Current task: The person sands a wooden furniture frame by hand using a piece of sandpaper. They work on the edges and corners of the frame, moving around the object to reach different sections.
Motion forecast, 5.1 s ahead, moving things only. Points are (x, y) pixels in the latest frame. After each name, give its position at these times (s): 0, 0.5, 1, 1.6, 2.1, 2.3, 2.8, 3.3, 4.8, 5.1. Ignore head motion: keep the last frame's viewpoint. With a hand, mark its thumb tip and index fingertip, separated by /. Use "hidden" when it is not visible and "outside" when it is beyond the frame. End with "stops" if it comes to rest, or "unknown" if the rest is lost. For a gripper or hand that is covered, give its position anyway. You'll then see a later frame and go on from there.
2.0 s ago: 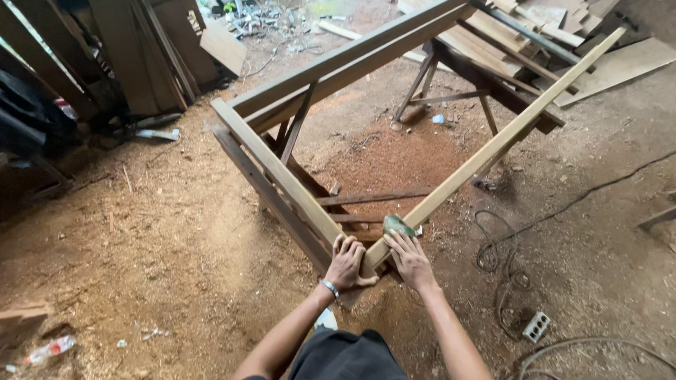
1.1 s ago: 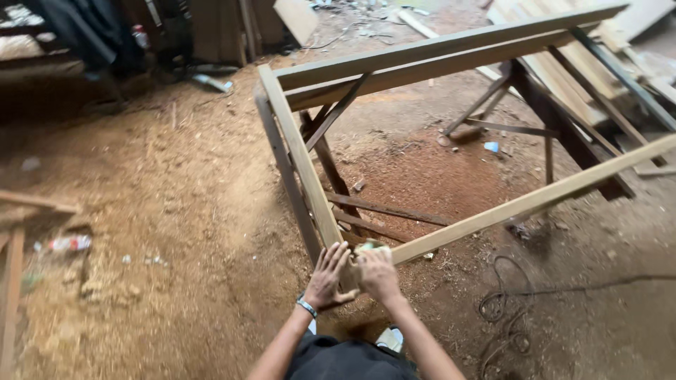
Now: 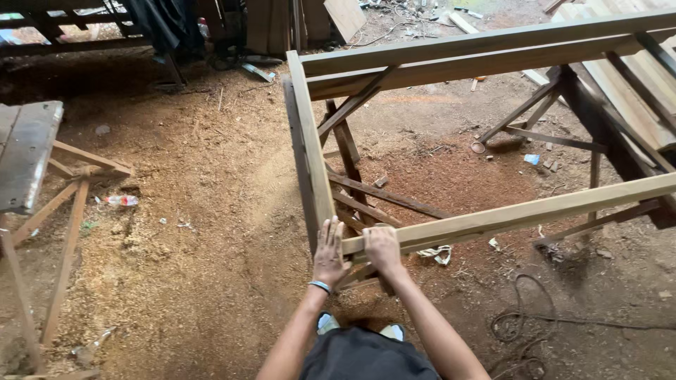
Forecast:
green folded sandpaper: (380, 227) (402, 221) (396, 215) (444, 206) (467, 199) (456, 203) (449, 206) (441, 205) (497, 197) (481, 199)
left hand: (350, 259)/(341, 222) (338, 255)/(335, 221) (339, 254)/(343, 224) (379, 247)/(364, 217) (399, 245)/(392, 221) (397, 244)/(390, 222) (398, 245)/(392, 222) (395, 241)/(390, 219) (398, 244)/(381, 226) (383, 249)/(379, 224)
right hand: (367, 232)/(367, 229) (386, 224)/(387, 221) (385, 229)/(383, 217) (430, 224)/(432, 209) (464, 222)/(459, 205) (441, 212)/(439, 201) (436, 244)/(439, 220) (424, 222)/(428, 211) (484, 197)/(479, 202) (475, 200)/(472, 207)

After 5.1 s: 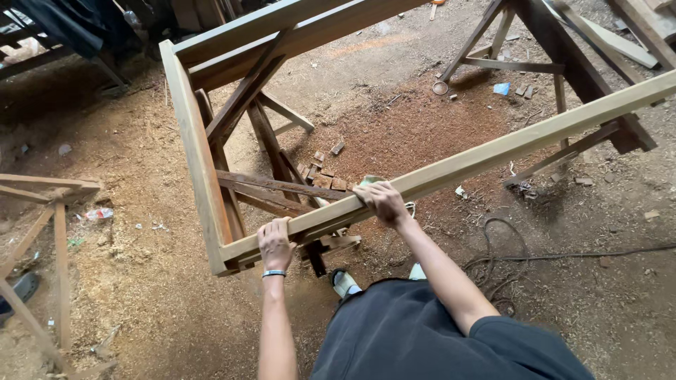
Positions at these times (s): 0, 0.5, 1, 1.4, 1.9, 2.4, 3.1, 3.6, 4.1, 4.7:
green folded sandpaper: (370, 185) (418, 169) (440, 160) (460, 152) (401, 173) (400, 170) (474, 138) hidden hidden (520, 120)
left hand: (296, 241)/(287, 218) (293, 250)/(286, 225) (292, 249)/(286, 226) (293, 246)/(283, 226) (294, 245)/(281, 224) (337, 223)/(315, 199) (431, 185)/(421, 161) (442, 183)/(420, 165) (437, 183)/(419, 162) (431, 182)/(415, 161)
right hand: (361, 187)/(364, 193) (399, 172)/(406, 184) (433, 162)/(438, 177) (449, 156)/(443, 156) (395, 183)/(389, 180) (394, 178)/(386, 175) (475, 146)/(466, 141) (476, 138)/(478, 151) (507, 121)/(506, 135) (514, 123)/(508, 125)

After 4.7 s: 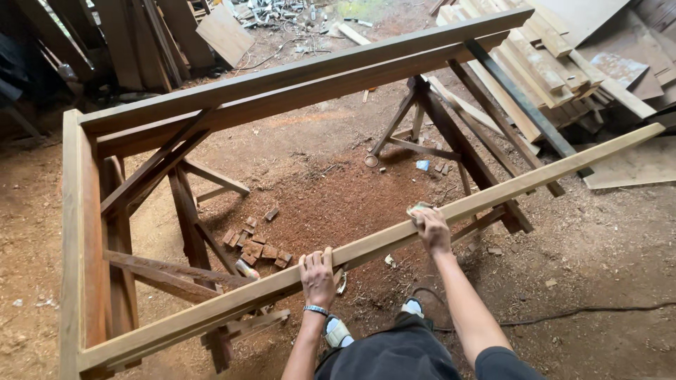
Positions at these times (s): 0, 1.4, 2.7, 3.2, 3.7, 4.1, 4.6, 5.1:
green folded sandpaper: (420, 211) hidden (451, 200) (454, 202) (477, 193) (485, 191) (494, 189) (502, 187)
left hand: (344, 269)/(327, 248) (404, 254)/(386, 230) (403, 254)/(391, 228) (401, 251)/(389, 230) (407, 251)/(389, 227) (414, 248)/(393, 227) (445, 231)/(419, 220) (445, 236)/(421, 220)
right hand: (415, 215)/(411, 214) (443, 200)/(446, 212) (440, 204)/(439, 216) (443, 205)/(442, 207) (475, 201)/(466, 199) (458, 201)/(456, 203) (478, 191)/(481, 194) (497, 186)/(502, 193)

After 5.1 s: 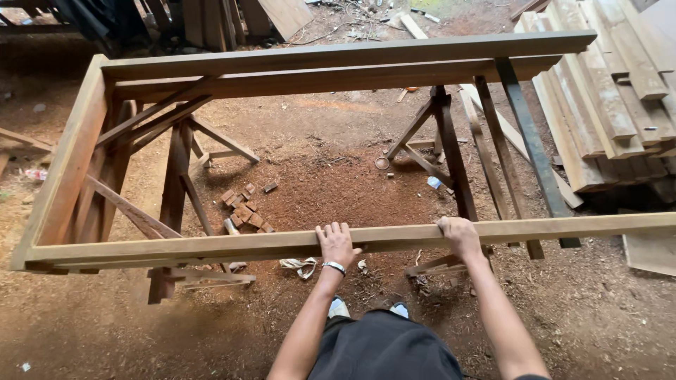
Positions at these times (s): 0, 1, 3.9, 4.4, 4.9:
green folded sandpaper: (444, 222) hidden (451, 216) (413, 217) (409, 216)
right hand: (438, 219)/(443, 228) (374, 226)/(373, 224) (451, 220)/(444, 219) (410, 226)/(404, 221) (406, 224)/(401, 217)

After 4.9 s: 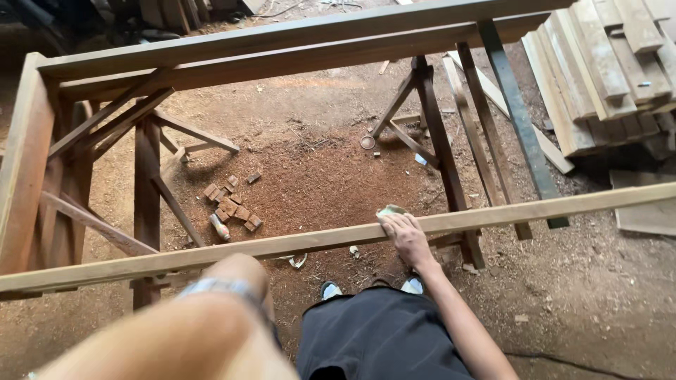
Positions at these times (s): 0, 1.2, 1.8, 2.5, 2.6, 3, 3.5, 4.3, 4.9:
green folded sandpaper: (392, 213) (456, 203) (438, 208) (448, 204) (442, 204) (455, 206) (440, 200) (474, 200) (452, 204)
right hand: (389, 222)/(384, 215) (452, 214)/(442, 208) (434, 218)/(430, 206) (440, 208)/(437, 210) (435, 201)/(436, 215) (440, 210)/(439, 206) (440, 218)/(431, 205) (461, 212)/(459, 197) (435, 209)/(434, 197)

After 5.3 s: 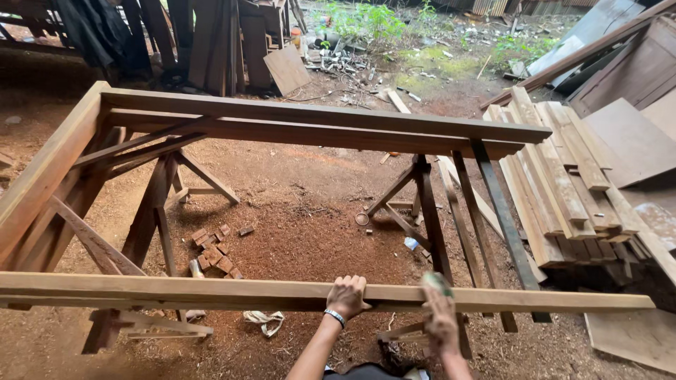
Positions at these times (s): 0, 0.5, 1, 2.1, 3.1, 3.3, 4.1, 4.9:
green folded sandpaper: (436, 284) (421, 285) (419, 283) (428, 288) (424, 279) (443, 288) (473, 283) (429, 287)
left hand: (377, 308)/(357, 289) (374, 308)/(356, 291) (372, 308)/(357, 290) (369, 310)/(354, 293) (370, 312)/(351, 295) (365, 311)/(348, 294) (364, 311)/(352, 294) (370, 310)/(354, 294)
right hand: (425, 300)/(424, 282) (416, 303)/(413, 285) (413, 303)/(411, 283) (420, 307)/(418, 289) (420, 289)/(419, 278) (437, 307)/(435, 288) (456, 289)/(456, 276) (421, 306)/(421, 287)

